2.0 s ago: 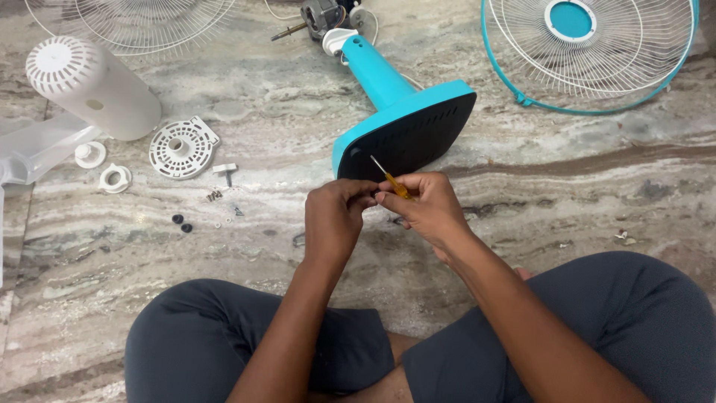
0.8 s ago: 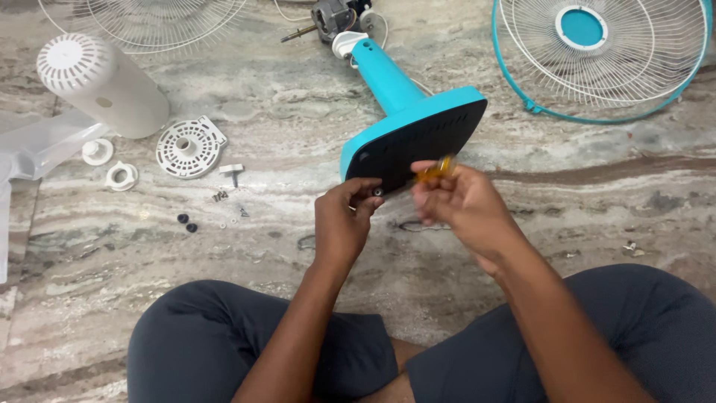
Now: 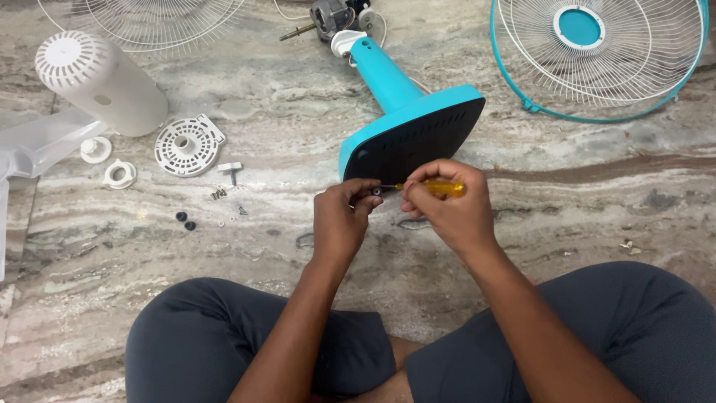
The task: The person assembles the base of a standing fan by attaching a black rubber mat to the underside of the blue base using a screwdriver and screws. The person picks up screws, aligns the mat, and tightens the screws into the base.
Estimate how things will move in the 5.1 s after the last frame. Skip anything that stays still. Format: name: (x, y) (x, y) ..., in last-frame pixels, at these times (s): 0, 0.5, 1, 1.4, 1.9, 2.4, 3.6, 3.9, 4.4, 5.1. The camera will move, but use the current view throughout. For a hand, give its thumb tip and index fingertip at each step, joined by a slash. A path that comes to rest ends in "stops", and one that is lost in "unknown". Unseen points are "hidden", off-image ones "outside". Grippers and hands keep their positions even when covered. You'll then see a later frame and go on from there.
yellow-handled screwdriver: (425, 187) (418, 192) (419, 194) (427, 189) (422, 196) (417, 198) (420, 205) (422, 204) (423, 192) (390, 212)
small black rubber foot with screw: (377, 191) (376, 191) (379, 194) (377, 193) (378, 193) (380, 195) (382, 196) (387, 197) (373, 199) (369, 205)
left hand: (376, 198)/(375, 181) (375, 197)/(375, 181) (375, 197)/(376, 182) (376, 197)/(375, 180) (377, 199)/(376, 181) (377, 199)/(379, 182) (376, 201)/(379, 184) (382, 203)/(385, 188) (376, 206)/(372, 191) (369, 201)/(370, 195)
right hand: (409, 183)/(409, 183) (400, 191)/(400, 188) (398, 192)/(397, 190) (411, 189)/(410, 186) (403, 195)/(403, 193) (401, 197)/(400, 194) (403, 209)/(402, 199) (404, 204)/(404, 199) (417, 199)/(407, 200) (389, 227)/(394, 214)

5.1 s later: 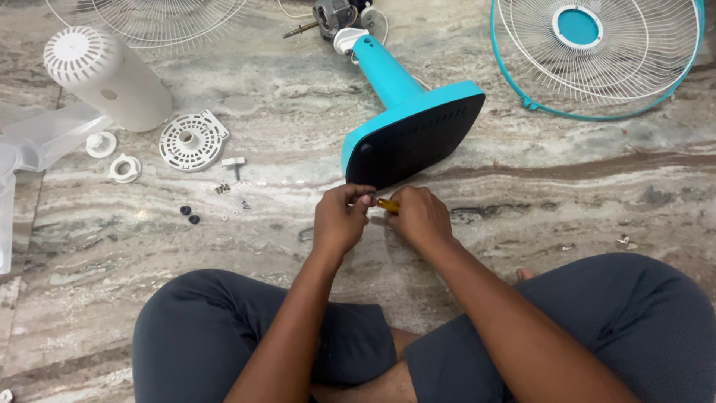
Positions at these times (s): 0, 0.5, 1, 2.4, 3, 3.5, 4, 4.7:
yellow-handled screwdriver: (390, 206) (414, 194) (418, 206) (406, 208) (397, 204) (391, 199) stops
left hand: (370, 195)/(372, 189) (369, 206)/(377, 205) (369, 207)/(379, 207) (376, 212)/(361, 204) (356, 202)/(335, 162) (356, 206)/(345, 169) stops
right hand: (390, 220)/(394, 208) (396, 199)/(401, 198) (387, 210)/(389, 207) (381, 212)/(381, 204) (379, 205)/(380, 196) (374, 200)/(371, 192) (376, 203)/(369, 195) (369, 199)/(372, 195)

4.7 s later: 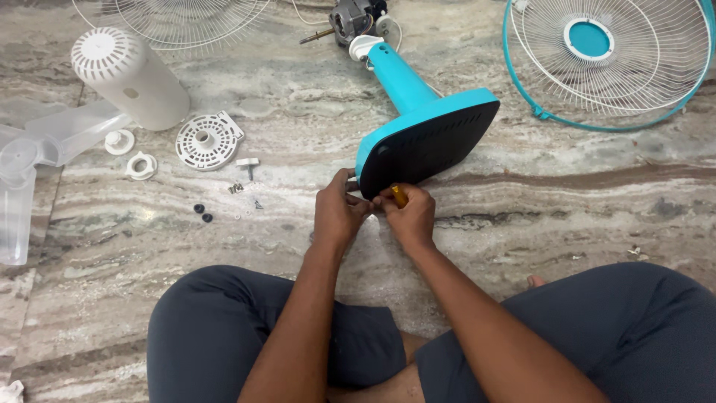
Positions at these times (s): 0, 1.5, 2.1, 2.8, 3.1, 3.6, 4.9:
yellow-handled screwdriver: (401, 198) (403, 217) (392, 219) (395, 220) (392, 218) stops
right hand: (380, 198)/(383, 194) (405, 238)/(414, 226) (394, 233)/(398, 222) (395, 228)/(400, 219) (392, 225)/(394, 227) (391, 234)/(399, 220) (389, 223)/(395, 218)

